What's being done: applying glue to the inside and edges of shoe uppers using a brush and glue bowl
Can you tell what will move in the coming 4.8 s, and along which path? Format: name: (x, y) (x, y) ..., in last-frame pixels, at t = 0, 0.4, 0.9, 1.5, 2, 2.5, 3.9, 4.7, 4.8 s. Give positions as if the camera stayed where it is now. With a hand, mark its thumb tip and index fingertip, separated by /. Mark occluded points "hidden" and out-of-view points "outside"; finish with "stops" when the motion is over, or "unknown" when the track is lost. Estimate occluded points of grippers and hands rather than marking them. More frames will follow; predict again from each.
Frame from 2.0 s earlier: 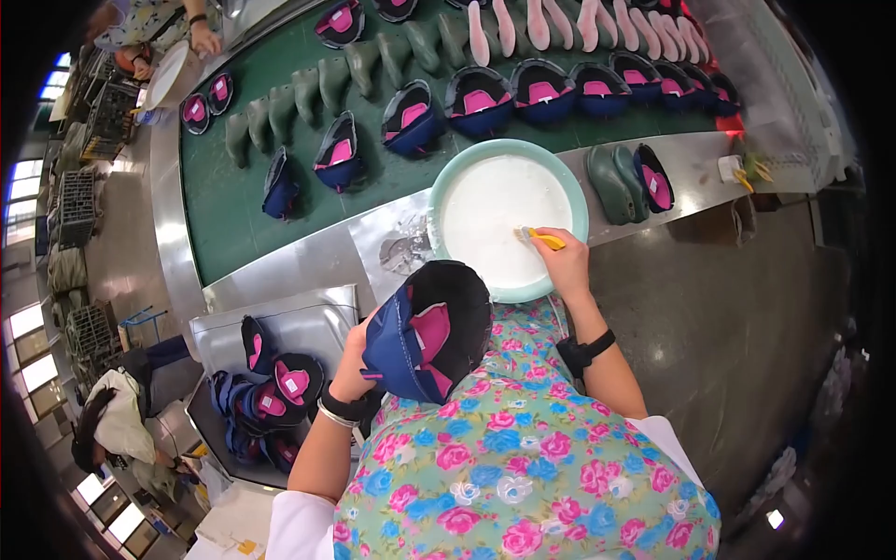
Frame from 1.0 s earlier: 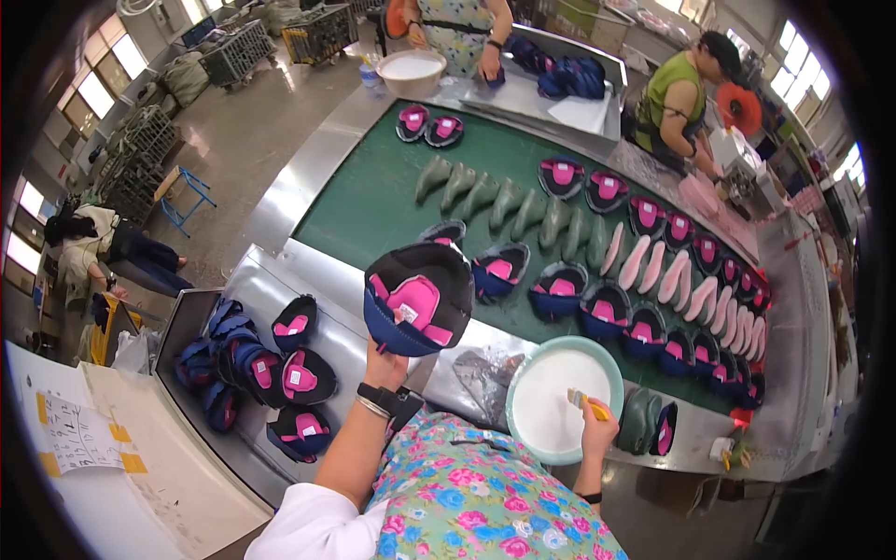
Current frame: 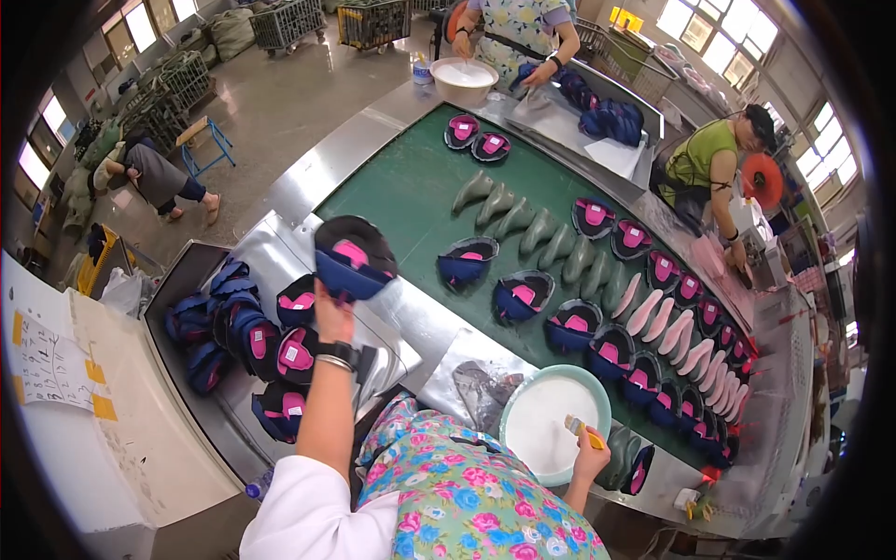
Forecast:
yellow-handled glue brush: (585, 431) (581, 430) (576, 427) (571, 427) (569, 426) (566, 421) (557, 416) (549, 398) (550, 397)
navy and pink shoe upper: (354, 259) (302, 242) (308, 225) (322, 208) (322, 210) (312, 214) (302, 224) (308, 235) (304, 226)
left hand: (323, 281)/(327, 268) (282, 268)/(293, 255) (297, 251)/(303, 236) (307, 226)/(299, 211) (316, 225)/(306, 211) (301, 237)/(298, 226) (284, 247)/(288, 241) (297, 262)/(298, 252) (294, 252)/(295, 243)
right hand: (586, 430)/(589, 428) (582, 429)/(584, 426) (574, 427)/(578, 424) (573, 424)/(575, 423) (572, 421)/(574, 421) (569, 418)/(571, 417) (558, 413)/(561, 412) (550, 396)/(553, 394) (551, 395)/(553, 393)

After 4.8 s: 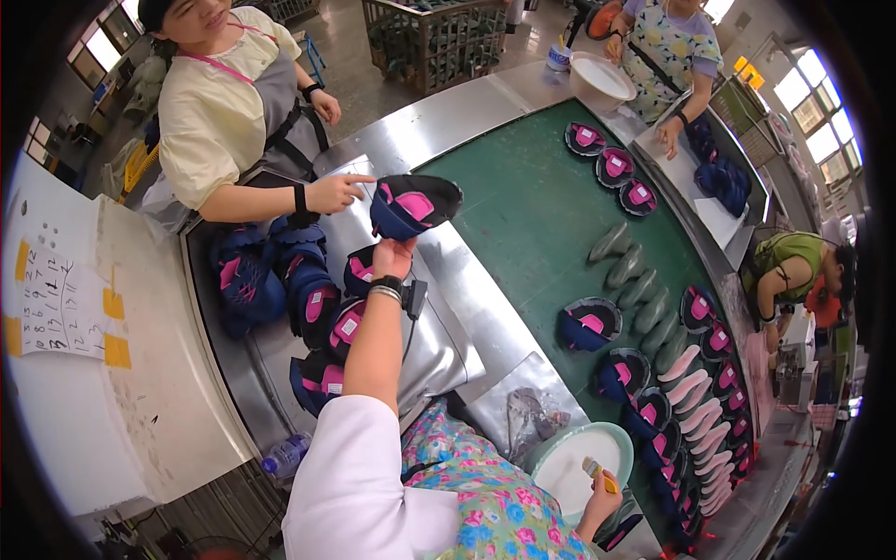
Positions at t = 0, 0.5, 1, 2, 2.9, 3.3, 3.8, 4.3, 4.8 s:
yellow-handled glue brush: (601, 475) (598, 477) (595, 476) (586, 487) (573, 485) (571, 486) (594, 488) (590, 470) (558, 474)
navy and pink shoe upper: (413, 206) (372, 194) (400, 200) (512, 463) (535, 452) (543, 430) (534, 422) (536, 423) (548, 394)
left hand: (392, 232)/(396, 222) (348, 208)/(345, 192) (371, 217)/(377, 207) (498, 455)/(518, 439) (533, 433)/(540, 425) (533, 415)/(544, 407) (529, 409)/(539, 394) (530, 399)/(539, 397) (529, 377)/(540, 371)
right hand: (603, 474)/(605, 471) (599, 474)/(601, 473) (595, 473)/(598, 471) (586, 485)/(589, 486) (572, 482)/(574, 483) (570, 483)/(573, 484) (591, 490)/(599, 489) (591, 469)/(592, 468) (565, 471)/(560, 476)

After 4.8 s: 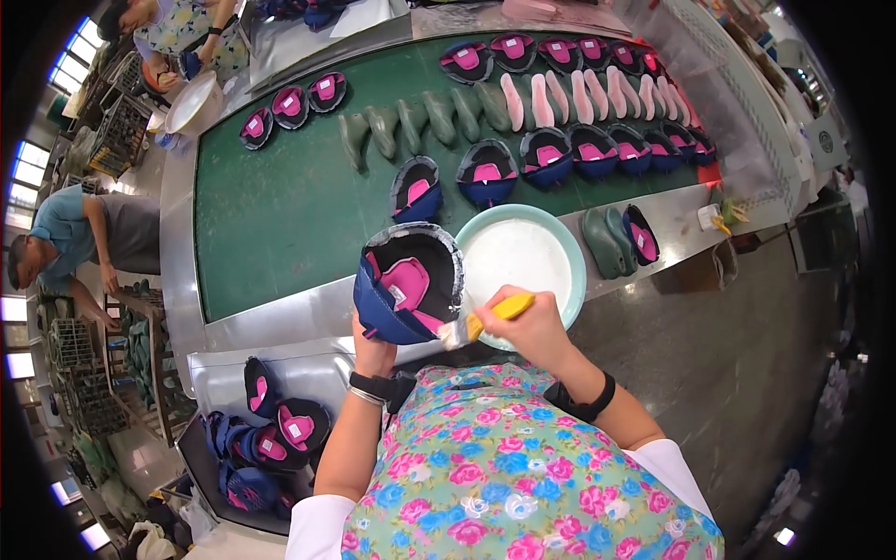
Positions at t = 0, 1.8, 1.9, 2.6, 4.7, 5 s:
yellow-handled glue brush: (484, 319) (518, 260) (518, 259) (503, 256) (324, 294) (314, 333)
navy and pink shoe upper: (407, 284) (358, 204) (358, 203) (378, 169) (407, 100) (407, 100)
navy and pink shoe upper: (260, 386) (260, 386) (260, 386) (260, 386) (246, 364) (309, 294)
left hand: (374, 303)/(377, 285) (343, 222)/(336, 212) (344, 222)/(337, 211) (366, 184)/(354, 171) (256, 376)/(258, 373) (299, 317)/(301, 314)
right hand: (482, 311)/(492, 315) (525, 253)/(524, 255) (524, 252)/(522, 254) (510, 252)/(510, 255) (316, 298)/(316, 294) (313, 344)/(310, 323)

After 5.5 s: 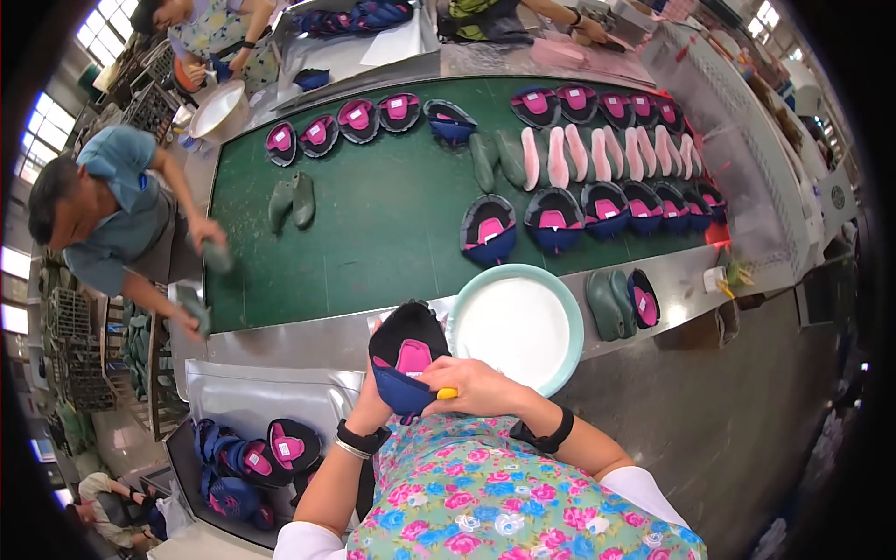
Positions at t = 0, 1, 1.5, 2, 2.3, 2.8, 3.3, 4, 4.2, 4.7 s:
yellow-handled glue brush: (447, 393) (450, 353) (452, 359) (433, 363) (428, 369) (448, 361) (507, 354) (485, 339) (492, 340) (507, 346)
navy and pink shoe upper: (409, 358) (396, 345) (403, 332) (394, 329) (395, 327) (379, 345) (389, 428) (384, 417) (383, 395) (421, 409)
left hand: (423, 377)/(383, 318) (409, 373)/(381, 329) (427, 366)/(393, 312) (397, 359)/(385, 321) (403, 362)/(410, 342) (379, 363)/(350, 329) (397, 437)/(399, 393) (385, 432)/(380, 386) (379, 414)/(370, 373) (398, 423)/(410, 392)
right hand: (430, 416)/(418, 388) (436, 380)/(431, 349) (430, 380)/(435, 350) (413, 379)/(415, 351) (406, 389)/(405, 360) (426, 373)/(430, 360) (516, 328)/(508, 345) (482, 333)/(483, 333) (490, 334)/(491, 332) (505, 349)/(509, 342)

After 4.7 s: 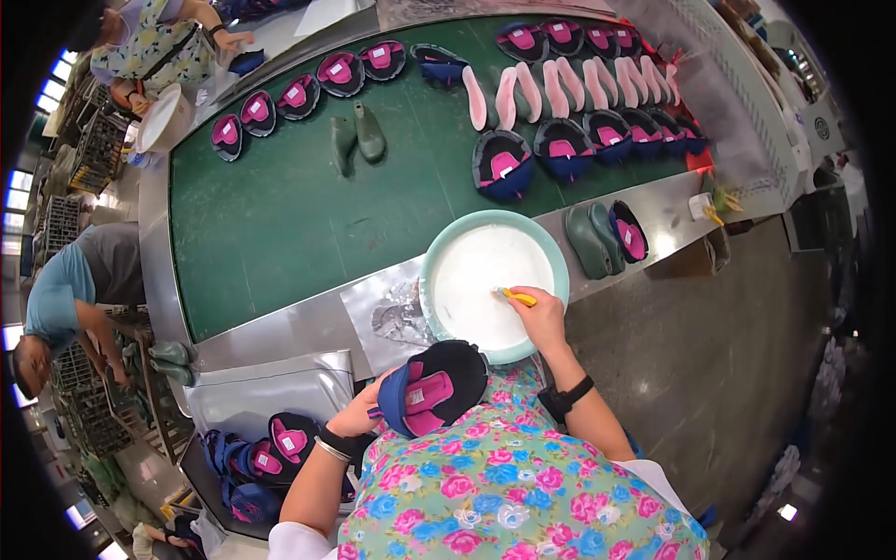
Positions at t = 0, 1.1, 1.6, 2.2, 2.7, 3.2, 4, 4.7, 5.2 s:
yellow-handled glue brush: (515, 297) (499, 336) (499, 309) (459, 303) (501, 298) (504, 280) (583, 289) (599, 273) (551, 278)
navy and pink shoe upper: (431, 388) (427, 323) (394, 338) (385, 341) (363, 202) stops
green shoe last: hidden (180, 390) (180, 390) (180, 390) (180, 390) (316, 253) (397, 110) (428, 109) (431, 116)
left hand: (407, 407)/(415, 367) (402, 344)/(386, 299) (366, 343)/(376, 325) (367, 327)/(378, 310) (361, 238)/(350, 229) (320, 275)/(319, 250) (399, 158)/(400, 149) (437, 137)/(406, 113) (344, 173)/(336, 177)
right hand: (514, 300)/(517, 291) (496, 328)/(506, 337) (490, 311)/(499, 307) (456, 299)/(464, 298) (511, 292)/(511, 292) (507, 263)/(499, 272) (595, 275)/(582, 279) (606, 249)/(589, 263) (560, 250)/(546, 267)

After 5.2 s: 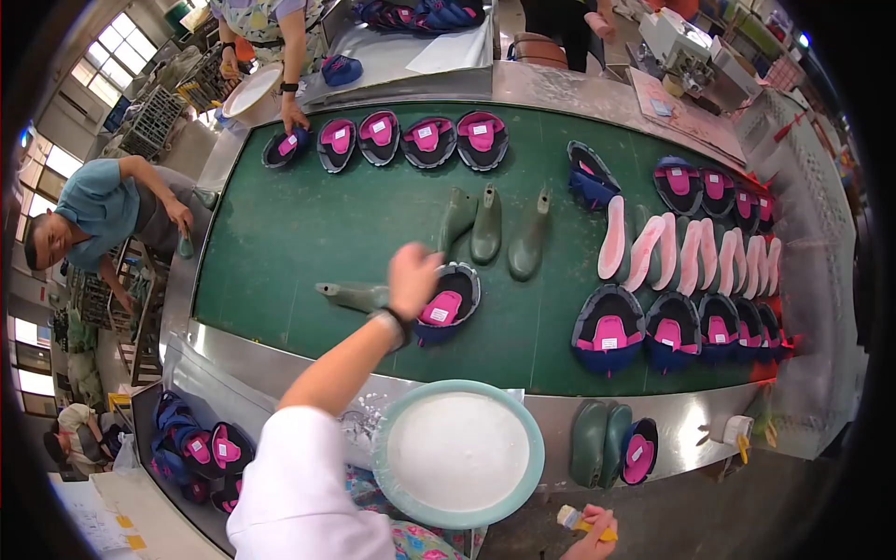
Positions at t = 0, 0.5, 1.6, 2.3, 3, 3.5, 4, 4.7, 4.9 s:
yellow-handled glue brush: (584, 522) (557, 535) (611, 518) (590, 522) (575, 529) (550, 543) (360, 509) (244, 454) (236, 446)
navy and pink shoe upper: (255, 437) (255, 437) (255, 437) (255, 437) (255, 437) (255, 437) (255, 437) (242, 437) (234, 384)
green shoe last: (356, 297) (370, 288) (537, 222) (545, 216) (539, 229) stops
left hand: (437, 261)/(426, 259) (366, 266)/(359, 277) (539, 246)/(513, 218) (538, 252)/(532, 214) (585, 277)/(567, 234) (332, 314)/(334, 300) (193, 403)/(195, 400) (213, 422)/(206, 409) (193, 383)/(196, 373)
right hand: (609, 503)/(586, 505) (573, 522)/(555, 530) (630, 497)/(615, 492) (611, 499)/(595, 494) (600, 504)/(584, 498) (572, 529)/(558, 524) (354, 476)/(364, 455) (246, 442)/(238, 423) (241, 440)/(228, 420)

